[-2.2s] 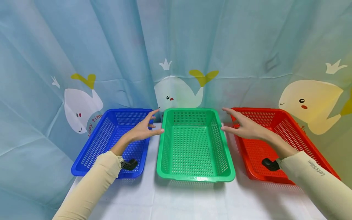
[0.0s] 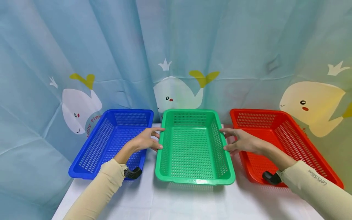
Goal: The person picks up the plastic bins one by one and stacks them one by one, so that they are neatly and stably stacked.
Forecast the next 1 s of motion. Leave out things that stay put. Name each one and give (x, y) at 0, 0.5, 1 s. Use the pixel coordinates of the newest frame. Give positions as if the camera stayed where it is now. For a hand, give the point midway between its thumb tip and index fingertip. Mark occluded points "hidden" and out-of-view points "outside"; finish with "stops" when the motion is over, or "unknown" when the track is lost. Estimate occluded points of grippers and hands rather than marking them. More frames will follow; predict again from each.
green plastic basket: (192, 147) (192, 147) (194, 135)
left hand: (170, 138) (170, 137) (168, 126)
right hand: (228, 139) (229, 138) (235, 127)

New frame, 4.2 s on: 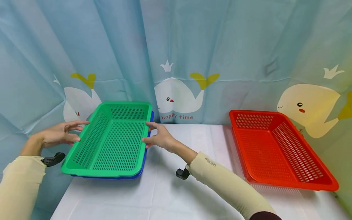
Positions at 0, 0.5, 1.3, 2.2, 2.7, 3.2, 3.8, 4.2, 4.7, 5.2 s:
green plastic basket: (113, 141) (115, 142) (115, 144) (116, 145) (116, 145) (116, 145) (117, 146) (122, 148) (138, 150) (157, 149)
blue plastic basket: (116, 146) (116, 146) (116, 146) (116, 146) (116, 146) (116, 146) (117, 147) (122, 150) (137, 151) (157, 150)
left hand: (91, 131) (94, 133) (95, 134) (94, 133) (96, 133) (97, 135) (97, 137) (102, 141) (115, 142) (135, 141)
right hand: (150, 131) (150, 133) (151, 134) (152, 134) (151, 134) (151, 137) (152, 138) (159, 141) (174, 142) (194, 142)

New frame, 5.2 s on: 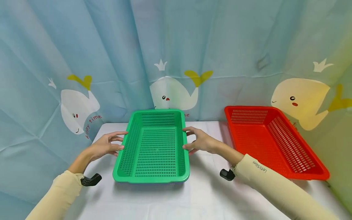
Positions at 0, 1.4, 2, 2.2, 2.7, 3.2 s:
green plastic basket: (154, 146) (180, 144) stops
blue plastic basket: (154, 148) (180, 146) stops
left hand: (133, 140) (158, 137) (158, 137) (158, 137) (160, 119) (182, 103)
right hand: (190, 139) (215, 137) (215, 137) (215, 137) (219, 120) (230, 102)

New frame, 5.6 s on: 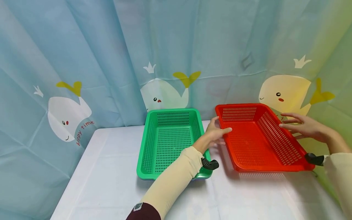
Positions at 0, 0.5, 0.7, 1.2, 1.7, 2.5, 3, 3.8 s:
red plastic basket: (258, 137) (258, 137) (258, 137) (258, 138) (258, 137) (255, 126) (252, 117) (252, 117)
left hand: (232, 122) (234, 128) (235, 129) (235, 130) (235, 130) (230, 116) (222, 107) (221, 106)
right hand: (287, 121) (287, 126) (288, 127) (287, 127) (287, 127) (292, 117) (293, 108) (295, 109)

